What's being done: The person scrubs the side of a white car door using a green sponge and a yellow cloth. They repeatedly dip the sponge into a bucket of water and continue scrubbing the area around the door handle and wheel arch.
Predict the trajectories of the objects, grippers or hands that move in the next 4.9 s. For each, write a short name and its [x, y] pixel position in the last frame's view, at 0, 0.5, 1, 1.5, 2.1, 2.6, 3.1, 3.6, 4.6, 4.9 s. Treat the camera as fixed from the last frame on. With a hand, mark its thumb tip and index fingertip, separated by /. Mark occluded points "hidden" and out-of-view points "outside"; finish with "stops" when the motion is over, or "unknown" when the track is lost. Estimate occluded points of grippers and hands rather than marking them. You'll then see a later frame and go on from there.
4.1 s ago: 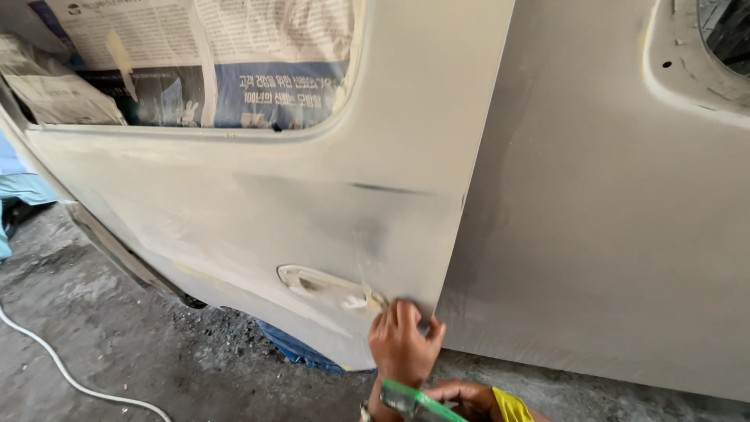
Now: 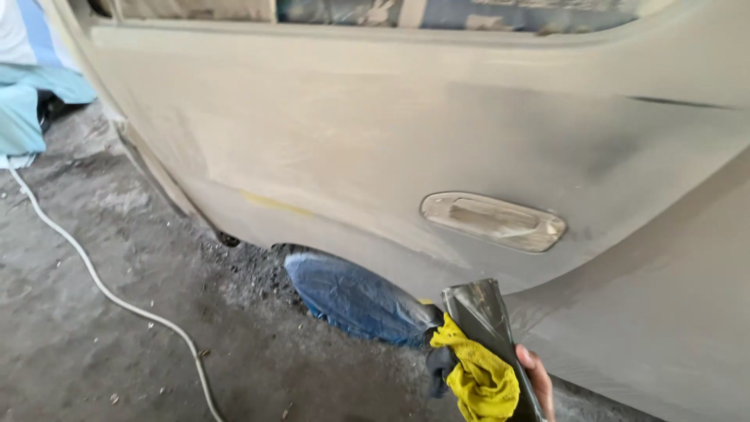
green sanding block with sandpaper: [492, 342] [434, 308] [421, 311] [390, 354] [390, 349] [462, 325] [464, 313] [447, 297] [349, 312] [388, 311]
yellow and dark gray cloth bundle: [472, 373] [419, 338] [400, 327] [370, 362] [368, 365] [445, 351] [466, 346] [435, 325] [470, 297] [466, 276]
right hand: [521, 348]/[476, 345] [457, 308]/[422, 312] [441, 309]/[412, 313] [381, 321]/[363, 340] [387, 322]/[384, 316] [451, 326]/[435, 328] [458, 310]/[433, 318] [465, 280]/[437, 297] [495, 256]/[476, 266] [489, 234]/[468, 242]

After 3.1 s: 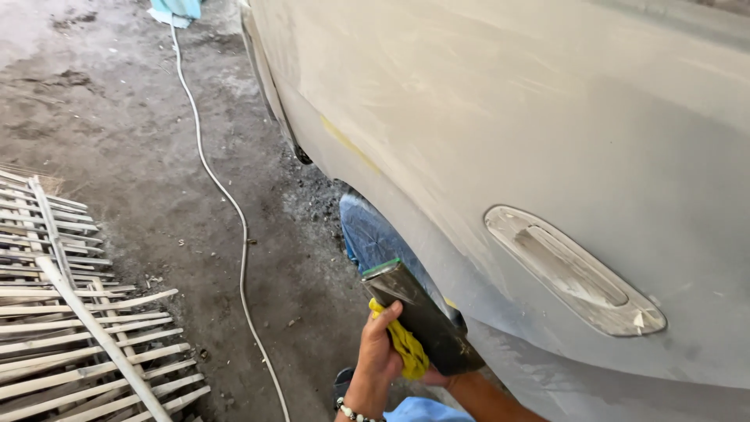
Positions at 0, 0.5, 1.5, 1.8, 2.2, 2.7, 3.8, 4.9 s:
green sanding block with sandpaper: [423, 318] [411, 296] [334, 268] [366, 284] [380, 303] [367, 311] [421, 307] [437, 250]
yellow and dark gray cloth bundle: [403, 343] [388, 314] [434, 306] [431, 285] [371, 286] [383, 301] [429, 252] [506, 313]
left hand: [396, 304]/[398, 290] [376, 284]/[397, 259] [307, 250]/[322, 245] [351, 258]/[373, 261] [362, 258]/[388, 271] [349, 271]/[379, 275] [411, 277]/[428, 283] [442, 239]/[414, 237]
right hand: [424, 313]/[399, 309] [441, 290]/[409, 292] [475, 283]/[454, 283] [472, 259]/[450, 257] [351, 305]/[376, 262] [374, 301]/[392, 284] [410, 280]/[412, 276] [494, 318]/[495, 304]

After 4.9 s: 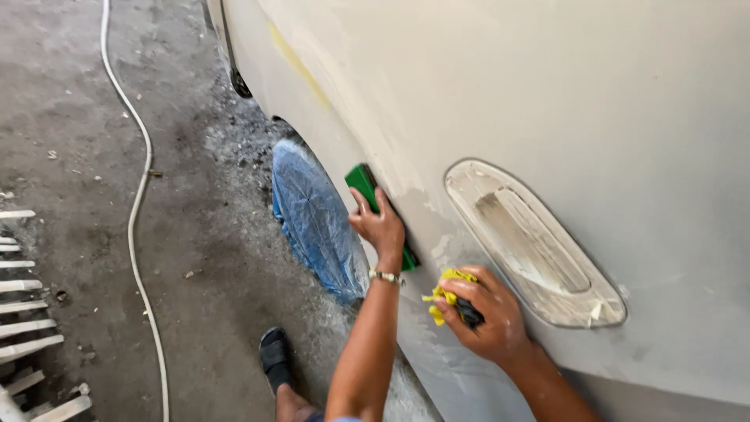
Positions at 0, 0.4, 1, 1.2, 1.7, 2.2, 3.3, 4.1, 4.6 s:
green sanding block with sandpaper: [382, 217] [393, 203] [443, 268] [395, 186] [453, 281] [462, 305] [450, 281] [409, 272] [410, 263]
yellow and dark gray cloth bundle: [455, 299] [492, 347] [530, 358] [528, 356] [532, 359] [540, 381] [528, 394] [506, 355] [432, 296]
left hand: [390, 205]/[357, 199] [407, 188]/[368, 178] [450, 243]/[414, 221] [397, 160]/[361, 150] [466, 269]/[428, 248] [479, 293]/[439, 272] [451, 263]/[408, 248] [411, 257]/[384, 245] [421, 257]/[394, 244]
right hand: [439, 303]/[445, 286] [472, 358]/[479, 339] [514, 351]/[526, 335] [508, 355]/[520, 340] [511, 353]/[523, 341] [525, 369]/[536, 355] [522, 384]/[533, 374] [491, 346]/[504, 331] [440, 313]/[436, 282]

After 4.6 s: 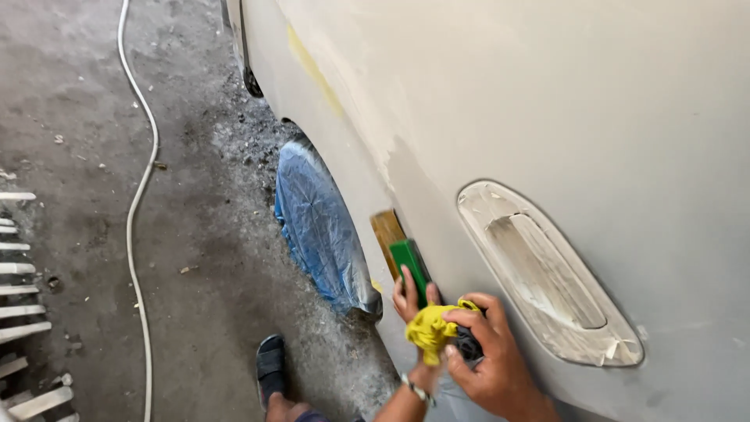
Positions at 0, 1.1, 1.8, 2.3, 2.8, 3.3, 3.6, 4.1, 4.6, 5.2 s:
green sanding block with sandpaper: [420, 287] [386, 246] [423, 303] [418, 280] [429, 322] [448, 325] [408, 266] [423, 300] [439, 329] [400, 296]
yellow and dark gray cloth bundle: [443, 332] [440, 322] [455, 348] [447, 325] [473, 357] [542, 370] [530, 370] [516, 371] [514, 366] [508, 366]
left hand: [431, 282]/[404, 266] [392, 233]/[362, 213] [429, 288]/[402, 271] [423, 264]/[396, 250] [438, 303]/[407, 288] [452, 299]/[421, 281] [407, 243]/[382, 228] [427, 270]/[402, 258] [442, 300]/[413, 283] [398, 266]/[373, 257]
right hand: [450, 350]/[449, 317] [459, 346]/[453, 321] [458, 341]/[455, 321] [432, 350]/[439, 319] [461, 382]/[470, 354] [521, 359]/[545, 365] [512, 363]/[530, 362] [496, 366]/[515, 360] [494, 359]/[514, 356] [490, 366]/[508, 358]

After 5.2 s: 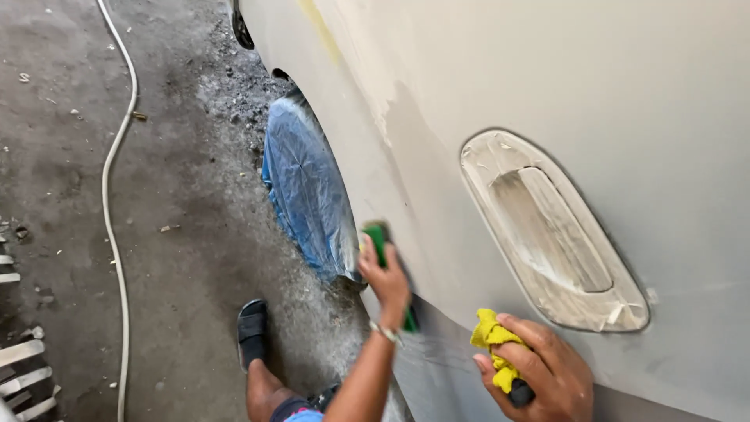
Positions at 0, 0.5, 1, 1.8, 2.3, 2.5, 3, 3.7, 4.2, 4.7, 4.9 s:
green sanding block with sandpaper: [390, 277] [380, 263] [380, 251] [385, 267] [402, 285] [387, 273] [403, 290] [401, 282] [429, 303] [410, 254] [406, 233]
yellow and dark gray cloth bundle: [500, 353] [514, 343] [502, 346] [510, 340] [512, 332] [506, 336] [500, 333] [502, 330] [486, 327] [458, 325] [440, 345]
left hand: [390, 245]/[365, 235] [376, 233]/[354, 226] [376, 219]/[353, 213] [376, 234]/[355, 230] [388, 248]/[365, 243] [375, 238]/[356, 238] [391, 256]/[369, 251] [391, 248]/[367, 238] [440, 277]/[407, 255] [424, 232]/[391, 210] [413, 202]/[381, 182]
right hand: [481, 351]/[501, 344] [483, 338]/[512, 332] [485, 343]/[505, 338] [485, 340]/[507, 331] [490, 333]/[515, 327] [487, 339]/[511, 329] [485, 335]/[507, 329] [484, 333]/[505, 326] [469, 340]/[492, 326] [468, 311]/[462, 301] [485, 306]/[437, 312]

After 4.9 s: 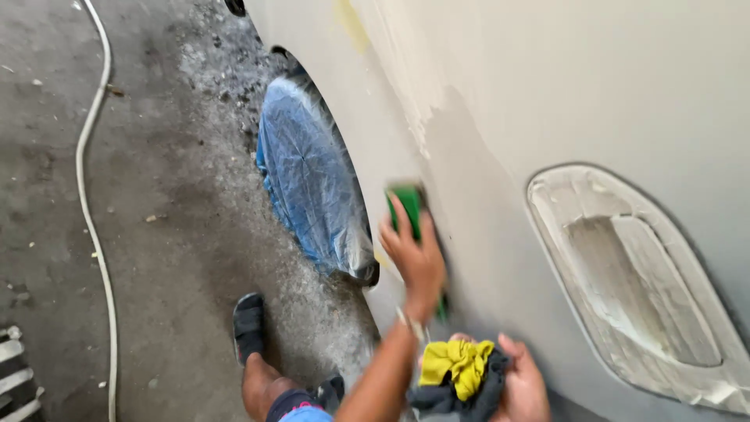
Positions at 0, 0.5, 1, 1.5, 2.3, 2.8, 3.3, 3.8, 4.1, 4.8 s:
green sanding block with sandpaper: [417, 250] [418, 278] [419, 233] [393, 211] [385, 221] [388, 217] stops
yellow and dark gray cloth bundle: [459, 375] [454, 400] [481, 258] [475, 312] [469, 318] [418, 306] [411, 294] stops
left hand: [426, 217]/[392, 194] [430, 249]/[395, 227] [423, 192]/[386, 175] [396, 173]/[363, 163] [389, 193]/[358, 171] [395, 191]/[361, 168] [389, 188]/[359, 167] [395, 185]/[366, 168] stops
right hand: [506, 334]/[455, 339] [484, 376]/[438, 381] [459, 248]/[464, 235] [450, 310]/[458, 291] [441, 322]/[453, 298] [405, 315]/[417, 257] [395, 298]/[419, 253] stops

